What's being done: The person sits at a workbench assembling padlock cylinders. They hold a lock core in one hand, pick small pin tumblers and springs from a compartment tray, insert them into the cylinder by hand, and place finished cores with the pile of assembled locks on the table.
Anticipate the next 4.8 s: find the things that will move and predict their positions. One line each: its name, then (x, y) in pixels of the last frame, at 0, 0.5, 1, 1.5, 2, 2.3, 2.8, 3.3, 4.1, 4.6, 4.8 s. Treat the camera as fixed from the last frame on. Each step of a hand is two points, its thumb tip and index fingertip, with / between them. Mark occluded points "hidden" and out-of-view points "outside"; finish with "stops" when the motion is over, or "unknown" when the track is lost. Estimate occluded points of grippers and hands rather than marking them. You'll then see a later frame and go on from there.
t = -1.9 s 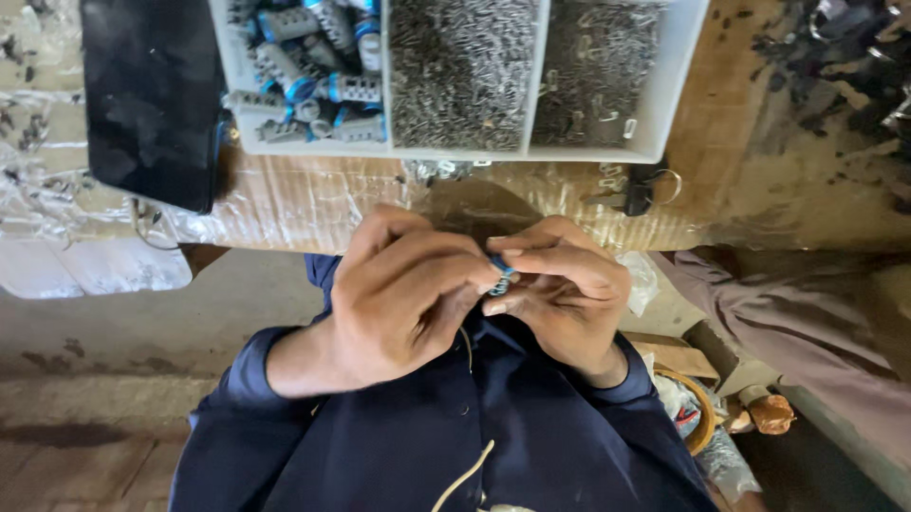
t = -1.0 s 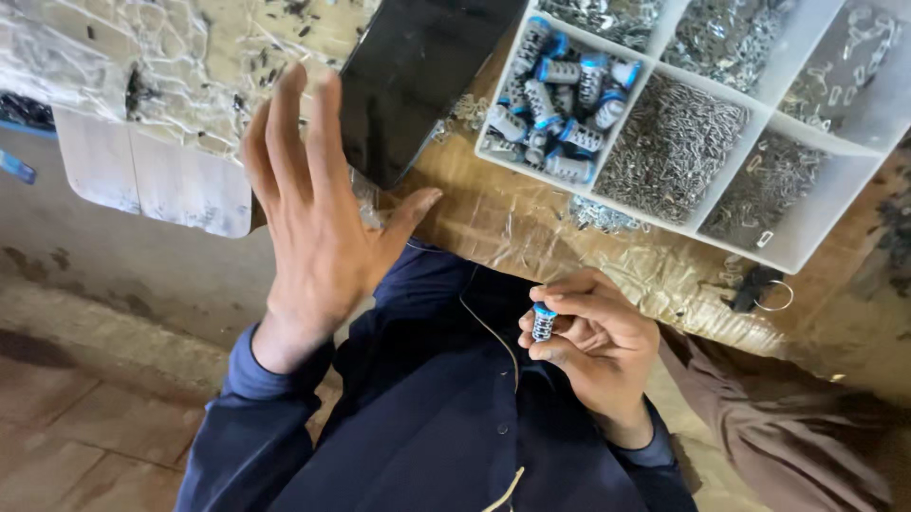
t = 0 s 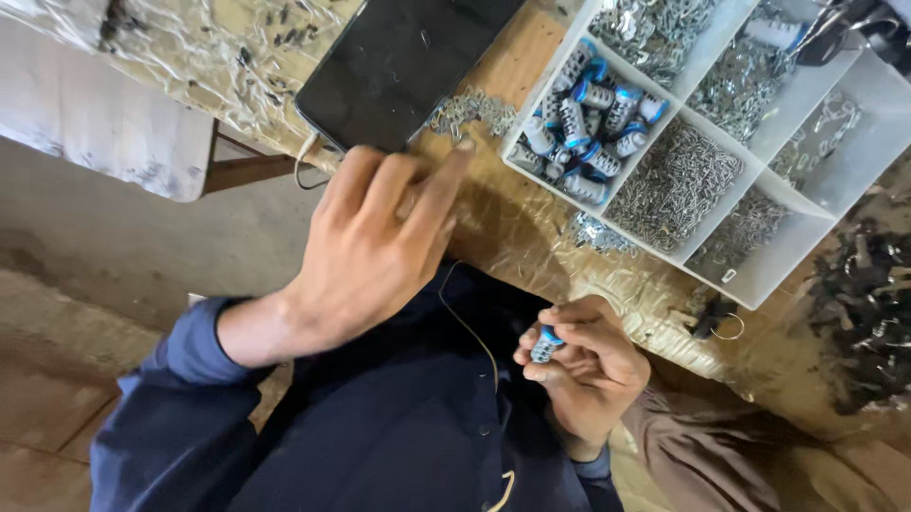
grey lock core with blue cap: (545, 344) (550, 336) (590, 353) (601, 370) (614, 362) (594, 351) (603, 355) (610, 359) (591, 357) (581, 380) (636, 385)
left hand: (456, 203)/(465, 144) (479, 255)/(487, 185) (570, 472)/(574, 460) outside (606, 370)/(635, 370) (565, 372)/(607, 361) (518, 368)/(558, 358) (587, 298)/(626, 265) (564, 353)/(582, 353) (577, 382)/(604, 356) (652, 335)/(715, 317)
right hand: (524, 356)/(560, 316) (533, 356)/(564, 321) (574, 371)/(602, 337) (586, 387)/(615, 356) (580, 384)/(611, 349) (565, 378)/(593, 343) (524, 377)/(545, 340) (590, 379)/(621, 348) (575, 373)/(608, 343) (576, 389)/(591, 359) (623, 396)/(644, 370)

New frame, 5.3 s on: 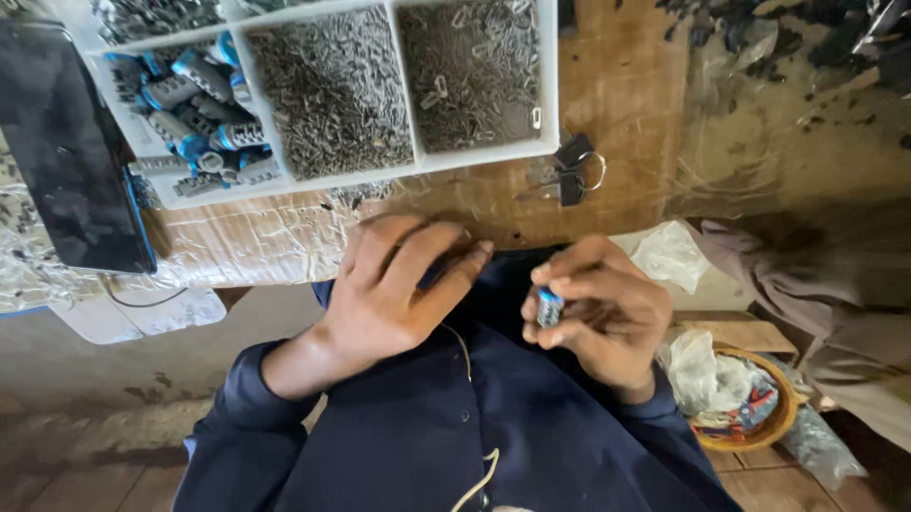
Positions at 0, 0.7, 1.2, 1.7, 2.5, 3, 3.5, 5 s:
grey lock core with blue cap: (548, 307) (438, 341) (502, 305) (485, 312) (465, 290) (457, 289) (440, 285) (444, 283)
left hand: (458, 271)/(476, 245) (425, 348)/(424, 318) (415, 262)/(395, 207) (398, 286)/(377, 230) (386, 327)/(400, 322) (335, 274)/(338, 275) (345, 272)/(340, 275) (376, 281)/(369, 276)
right hand: (545, 313)/(553, 275) (458, 342)/(445, 309) (498, 317)/(504, 277) (479, 329)/(485, 284) (467, 311)/(468, 268) (458, 312)/(461, 269) (444, 310)/(442, 263) (450, 308)/(449, 265)

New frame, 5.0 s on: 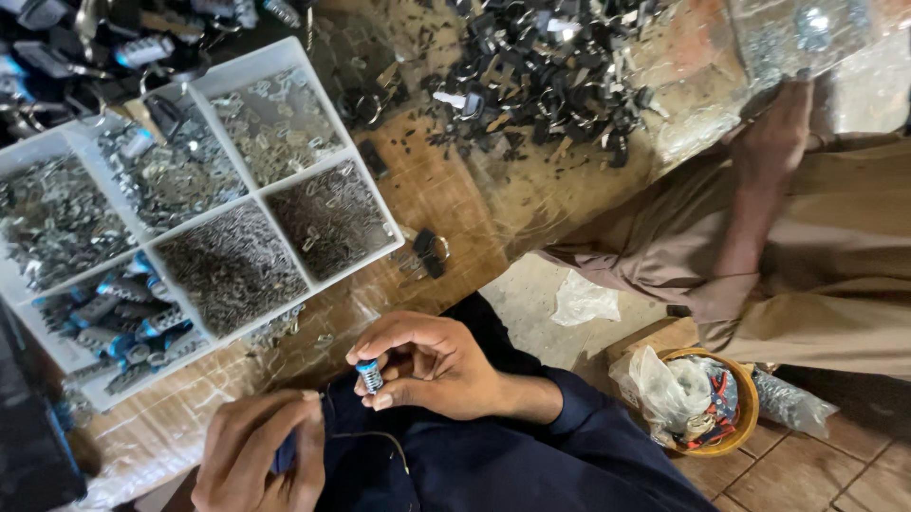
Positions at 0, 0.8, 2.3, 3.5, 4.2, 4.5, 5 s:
grey lock core with blue cap: (370, 375) (363, 383) (371, 423) (420, 373) (368, 391) (445, 381) (572, 249)
black-headed keys on a ring: (430, 253) (430, 253) (430, 253) (430, 253) (430, 253) (430, 253) (328, 347)
left hand: (315, 406)/(306, 402) (358, 403)/(354, 397) (367, 452)/(358, 444) (345, 386)/(332, 363) (357, 428)/(352, 407) (422, 397)/(413, 357) (420, 288)/(407, 260)
right hand: (384, 396)/(368, 358) (383, 403)/(365, 370) (385, 443)/(359, 419) (428, 393)/(415, 353) (381, 410)/(369, 374) (462, 395)/(444, 361) (573, 261)/(570, 242)

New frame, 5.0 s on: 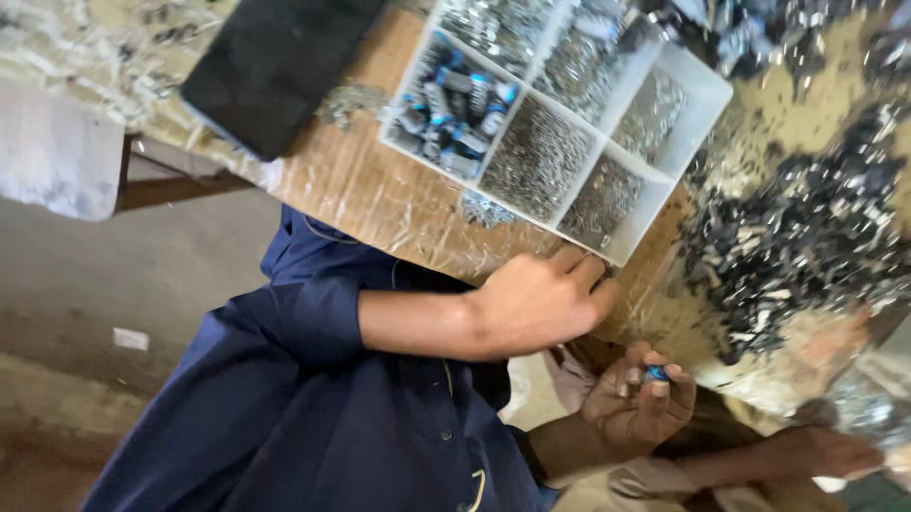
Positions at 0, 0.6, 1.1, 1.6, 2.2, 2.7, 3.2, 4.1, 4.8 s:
grey lock core with blue cap: (656, 375) (449, 274) (523, 326) hidden hidden hidden hidden hidden hidden
black-headed keys on a ring: (523, 271) (373, 246) (508, 355) hidden hidden hidden hidden hidden hidden
grey lock core with blue cap: hidden hidden hidden hidden (618, 190) (585, 189) (594, 191) (583, 194) (584, 178)
left hand: (585, 298)/(605, 276) (420, 245)/(423, 221) (465, 345)/(524, 328) unknown
right hand: (647, 383)/(660, 371) (467, 279)/(464, 253) (516, 337)/(519, 298) (416, 131)/(421, 87) (615, 201)/(636, 180) (562, 214)/(609, 169) (571, 209)/(617, 175) (564, 212)/(596, 190) (567, 197)/(612, 164)

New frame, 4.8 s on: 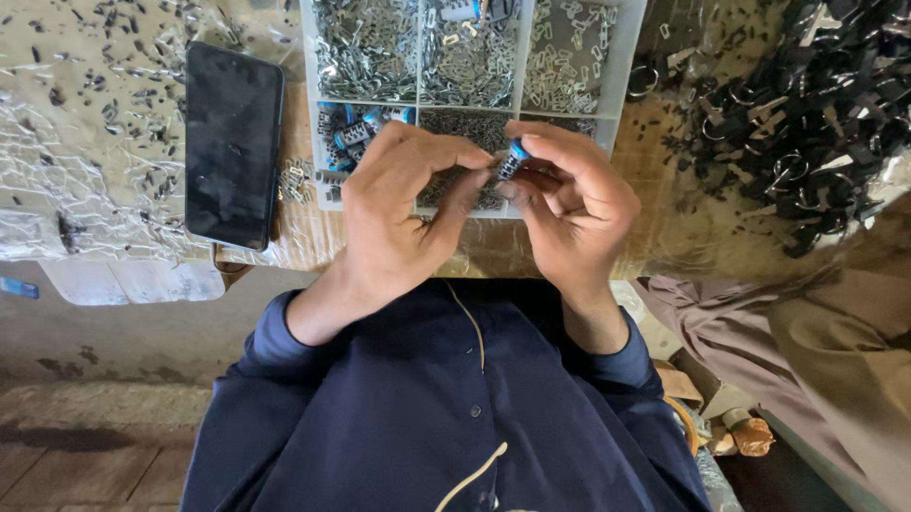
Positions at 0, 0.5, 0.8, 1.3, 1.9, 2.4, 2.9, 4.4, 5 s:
grey lock core with blue cap: (512, 161) (509, 170) (506, 170) (506, 167) (516, 164) (500, 181) (524, 160) (509, 182) (512, 178)
left hand: (478, 172)/(476, 154) (488, 163)/(467, 159) (487, 173)/(465, 181) (493, 174)/(470, 170) (486, 176)/(481, 153) (490, 190)/(477, 167) (489, 180)/(479, 162) (490, 177)/(457, 166) (489, 179)/(470, 168)
right hand: (507, 182)/(531, 139) (507, 188)/(525, 159) (506, 183)/(519, 159) (502, 184)/(522, 152) (504, 188)/(530, 143) (502, 194)/(519, 162) (512, 183)/(545, 138) (500, 195)/(523, 170) (501, 190)/(528, 167)

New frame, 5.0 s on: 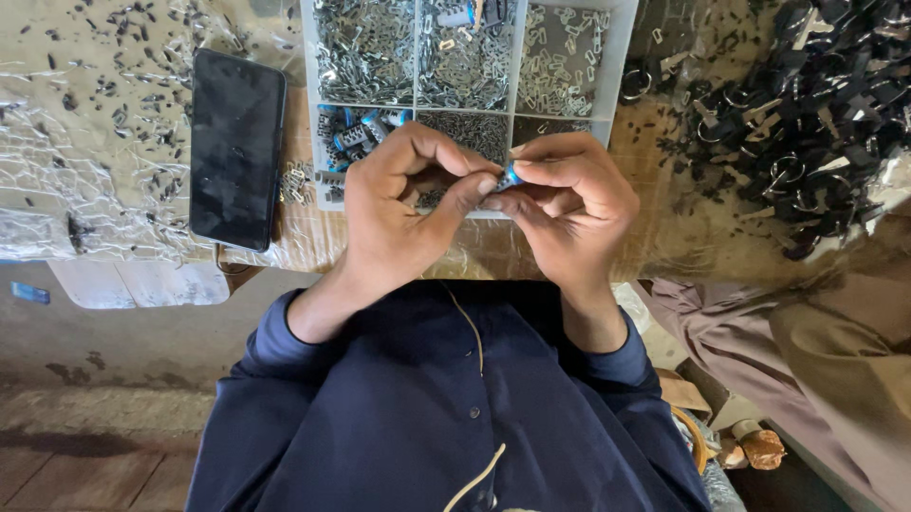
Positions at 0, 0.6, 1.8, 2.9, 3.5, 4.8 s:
grey lock core with blue cap: (507, 179) (519, 160) (505, 155) (490, 169) (509, 163) (502, 176)
left hand: (483, 179)/(465, 169) (472, 162)/(477, 142) (470, 168)/(479, 148) (473, 174)/(454, 138) (475, 165)/(458, 140) (482, 167)/(452, 163)
right hand: (496, 191)/(522, 168) (505, 181)/(532, 141) (501, 176)/(516, 132) (501, 182)/(502, 153) (501, 181)/(528, 144) (496, 190)/(516, 170)

